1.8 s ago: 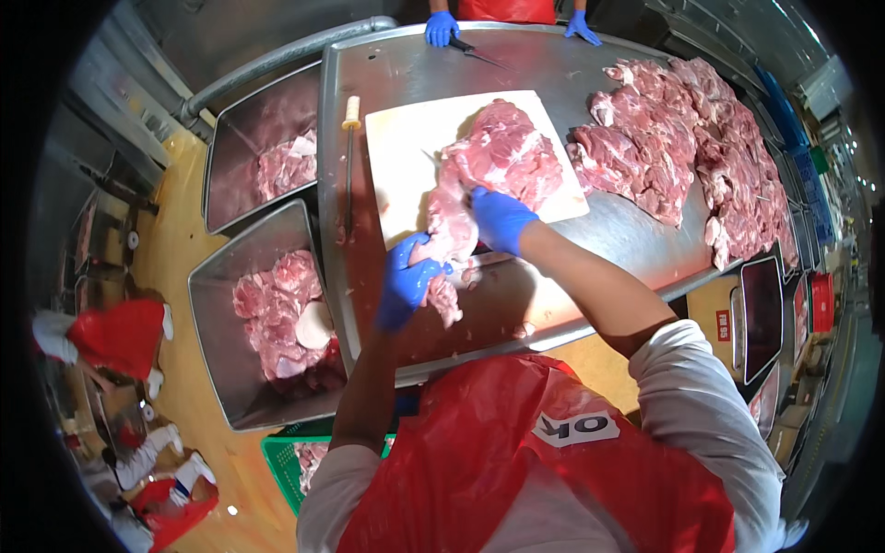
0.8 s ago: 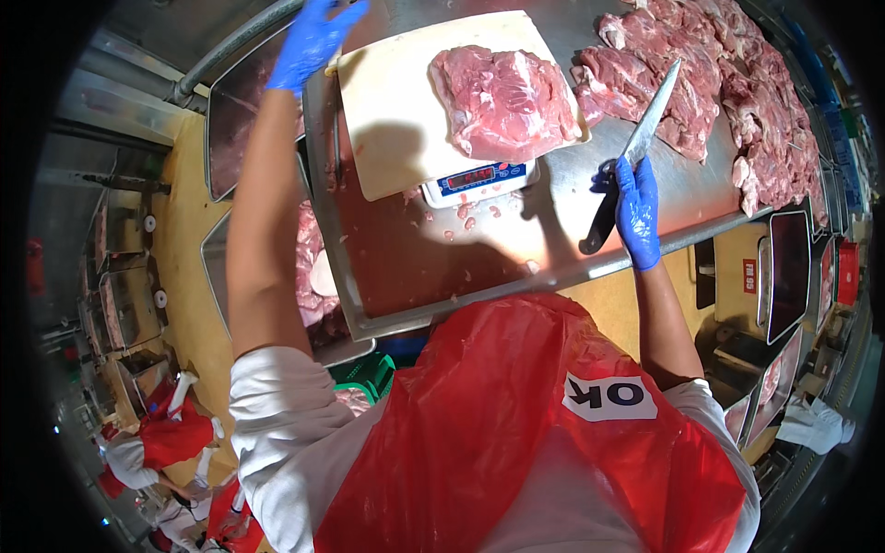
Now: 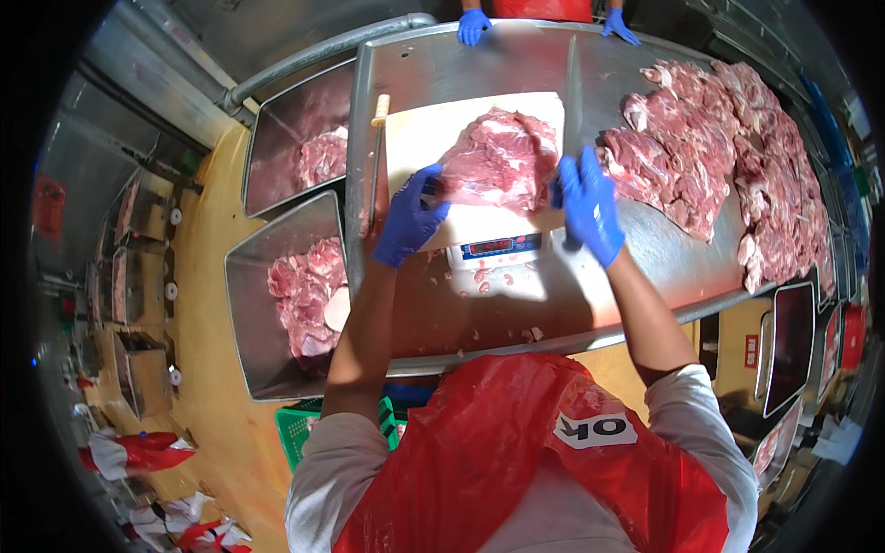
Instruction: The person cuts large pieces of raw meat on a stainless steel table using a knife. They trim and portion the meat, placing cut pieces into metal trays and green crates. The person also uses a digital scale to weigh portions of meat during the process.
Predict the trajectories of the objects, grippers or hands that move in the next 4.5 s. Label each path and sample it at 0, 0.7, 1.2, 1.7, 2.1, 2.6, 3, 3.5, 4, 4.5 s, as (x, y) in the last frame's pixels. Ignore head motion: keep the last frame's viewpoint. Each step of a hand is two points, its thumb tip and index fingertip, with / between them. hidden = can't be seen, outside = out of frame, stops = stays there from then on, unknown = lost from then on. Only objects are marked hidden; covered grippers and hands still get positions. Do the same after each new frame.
black-handled butcher knife: (571, 149) (615, 185) (612, 190) (560, 113) (529, 193) (553, 229) (554, 214) (528, 215) (485, 206) (648, 230)
small meat trimming: hidden hidden hidden hidden hidden hidden hidden (478, 212) (467, 229) (296, 139)
left hand: (447, 202)/(438, 174) (442, 194)/(423, 159) (466, 205)/(442, 167) (498, 207)/(481, 154) (484, 226)/(463, 201) (477, 225)/(474, 218) (488, 206)/(475, 203) (465, 216)/(458, 222) (455, 237)/(451, 232) (276, 148)/(279, 143)
right hand: (564, 160)/(564, 168) (602, 203)/(605, 209) (603, 198)/(597, 200) (553, 111)/(550, 120) (538, 210)/(545, 207) (572, 244)/(571, 233) (577, 245)/(576, 231) (546, 234)/(547, 223) (506, 218)/(515, 216) (653, 253)/(657, 245)

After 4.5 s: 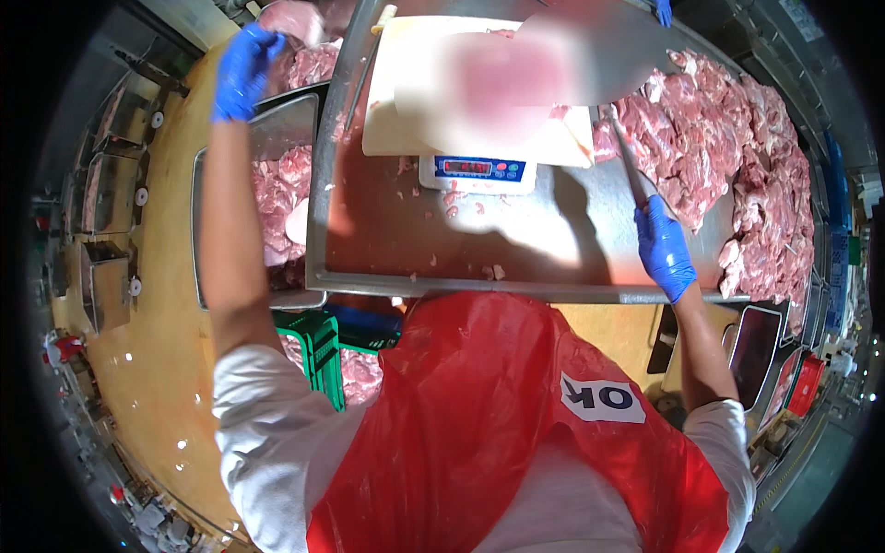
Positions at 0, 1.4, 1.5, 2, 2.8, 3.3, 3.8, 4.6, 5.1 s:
black-handled butcher knife: (639, 191) (593, 71) (617, 81) (579, 80) (586, 111) (649, 146) (622, 129) (583, 94) (523, 50)
rounded portion of raw meat: (509, 80) (509, 80) (509, 80) (493, 80) (496, 81) (490, 75) (490, 75) (489, 79) (476, 82)
left hand: (268, 28)/(271, 24) (427, 83)/(424, 76) (381, 93)/(377, 79) (445, 98)/(442, 81) (478, 135)/(485, 98) (392, 62)/(364, 35) (403, 43)/(399, 24) (453, 49)/(446, 44) (451, 49)/(452, 38)
right hand: (640, 216)/(646, 209) (585, 71)/(578, 73) (603, 80)/(595, 79) (570, 82)/(563, 92) (578, 123)/(577, 130) (646, 142)/(633, 142) (617, 130)/(606, 138) (578, 90)/(563, 88) (515, 39)/(505, 51)

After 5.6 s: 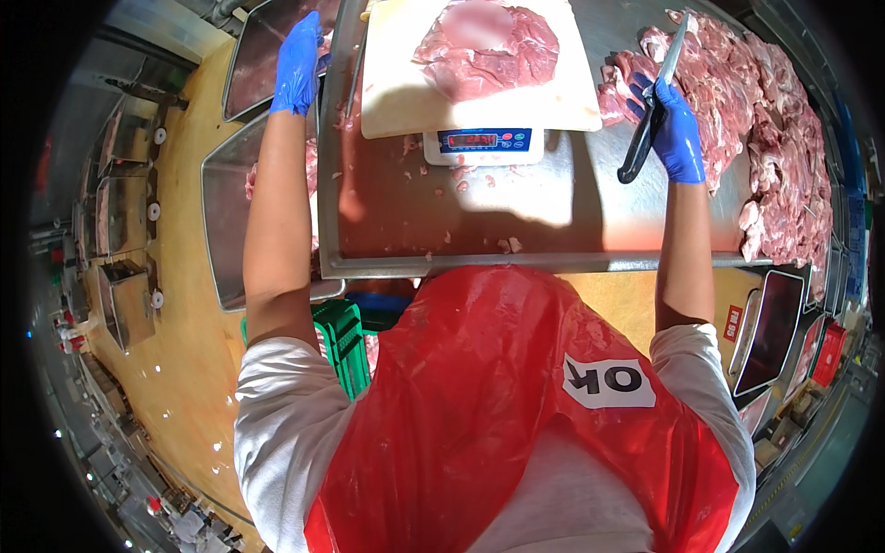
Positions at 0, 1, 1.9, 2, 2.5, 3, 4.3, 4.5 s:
black-handled butcher knife: (660, 91) (590, 96) (476, 154) (402, 148) (538, 165) (694, 255) (747, 179) (743, 199)
rounded portion of raw meat: (488, 50) (490, 51) (380, 143) (326, 145) hidden hidden hidden hidden
large slab of raw meat: (691, 108) (691, 108) (691, 108) (691, 108) (691, 108) (691, 108) (685, 136) (694, 139)
left hand: (315, 13)/(319, 20) (447, 24)/(449, 27) (354, 143)/(337, 93) (285, 147)/(293, 119) (210, 256)/(210, 249) (645, 174)/(663, 145) (658, 196)/(671, 175) (665, 168)/(667, 136)
right hand: (663, 79)/(644, 75) (595, 73)/(580, 74) (467, 120)/(456, 109) (378, 98)/(369, 93) (537, 174)/(522, 187) (694, 254)/(680, 254) (744, 176)/(739, 178) (740, 192)/(735, 192)

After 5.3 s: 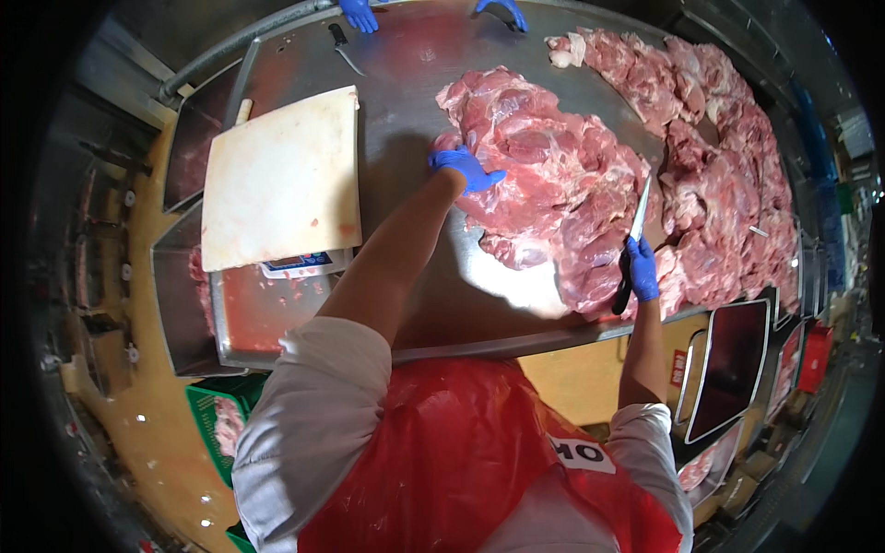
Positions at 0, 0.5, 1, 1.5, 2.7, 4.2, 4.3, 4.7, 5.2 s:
black-handled butcher knife: (635, 239) (610, 241) (618, 243) (621, 261) (659, 349) (635, 328) (631, 327) (592, 341) (585, 320)
honing steel with cream handle: (239, 127) (239, 127) (239, 127) (239, 127) (239, 127) (248, 400) (264, 406) (325, 426) (421, 384)
large slab of raw meat: (548, 187) (534, 200) (527, 190) (524, 178) (535, 195) stops
left hand: (504, 178)/(468, 136) (452, 188)/(427, 177) (449, 127)/(432, 124) (450, 219)/(445, 202) (237, 190)/(233, 193) (201, 387)/(220, 375) (226, 386)/(244, 379) (300, 413)/(326, 394) (396, 419)/(393, 413)
right hand: (628, 240)/(624, 237) (607, 247)/(604, 244) (610, 250)/(614, 238) (616, 259)/(618, 258) (670, 334)/(659, 338) (638, 323)/(631, 322) (634, 331)/(628, 324) (587, 366)/(602, 333) (579, 344)/(592, 319)

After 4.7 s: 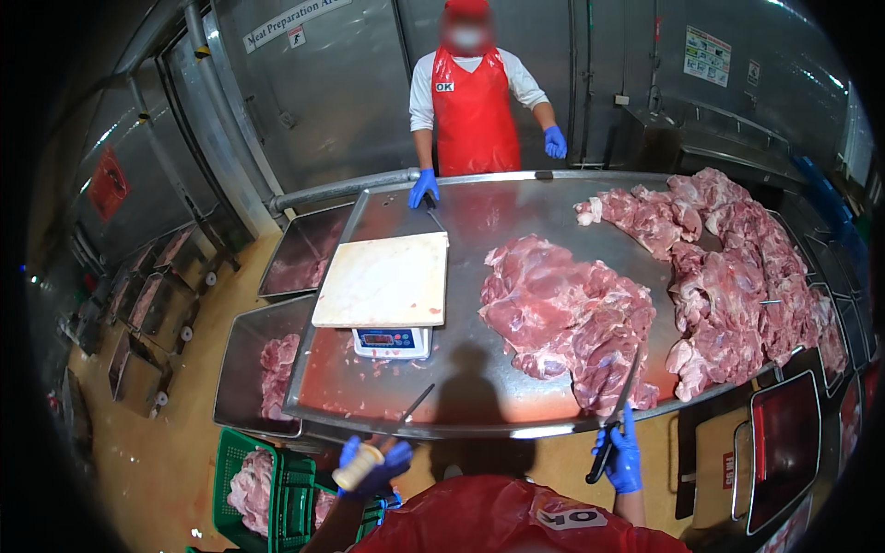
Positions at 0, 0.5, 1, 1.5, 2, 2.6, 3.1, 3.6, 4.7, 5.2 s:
black-handled butcher knife: (619, 408) (605, 374) (612, 387) (617, 398) (626, 414) (527, 443) (642, 367) (648, 330) (610, 408) (551, 434)
honing steel with cream handle: (390, 434) (478, 410) (536, 401) (523, 397) (486, 401) (505, 344) (525, 383) (540, 356) (558, 361) (547, 329)
left hand: (360, 445)/(389, 438) (446, 469)/(443, 468) (487, 469)/(479, 458) (483, 458)/(486, 452) (429, 414)/(424, 407) (438, 386)/(433, 378) (461, 459)/(468, 448) (439, 376)/(434, 363) (473, 373)/(470, 364) (458, 372)/(458, 355)
right hand: (617, 426)/(629, 404) (603, 396)/(610, 373) (626, 396)/(629, 387) (614, 407)/(616, 392) (613, 420)/(614, 412) (541, 441)/(544, 436) (607, 388)/(606, 380) (610, 366)/(610, 365) (602, 417)/(605, 411) (561, 429)/(562, 426)

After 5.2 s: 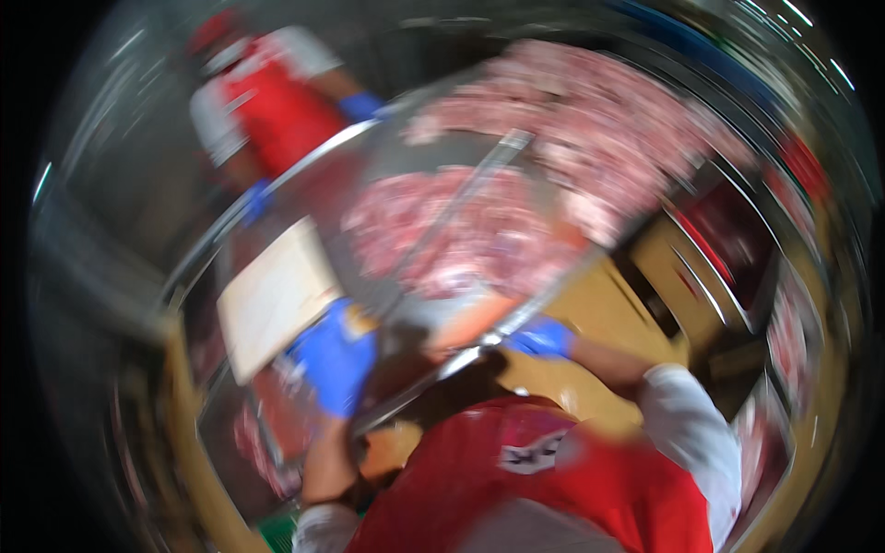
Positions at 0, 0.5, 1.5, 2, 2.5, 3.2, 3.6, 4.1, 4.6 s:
black-handled butcher knife: (501, 339) (496, 303) (478, 174) (573, 319) (553, 257) (464, 232) (473, 226) (455, 218) (455, 231)
honing steel with cream handle: (422, 242) (400, 351) (359, 332) (298, 452) (294, 435) (290, 422) stops
left hand: (372, 333)/(361, 318) (437, 399)/(436, 394) (336, 402)/(325, 407) (346, 463)/(346, 466) (316, 464)/(306, 466) (397, 239)/(386, 222) (398, 264)/(396, 273) (389, 224)/(373, 225) (407, 247)/(388, 249)
right hand: (506, 329)/(505, 326) (503, 227)/(502, 203) (451, 209)/(438, 229) (574, 331)/(574, 343) (557, 267)/(557, 273) (470, 235)/(477, 232) (475, 230)/(482, 230) (460, 222)/(461, 218) (460, 234)/(463, 232)

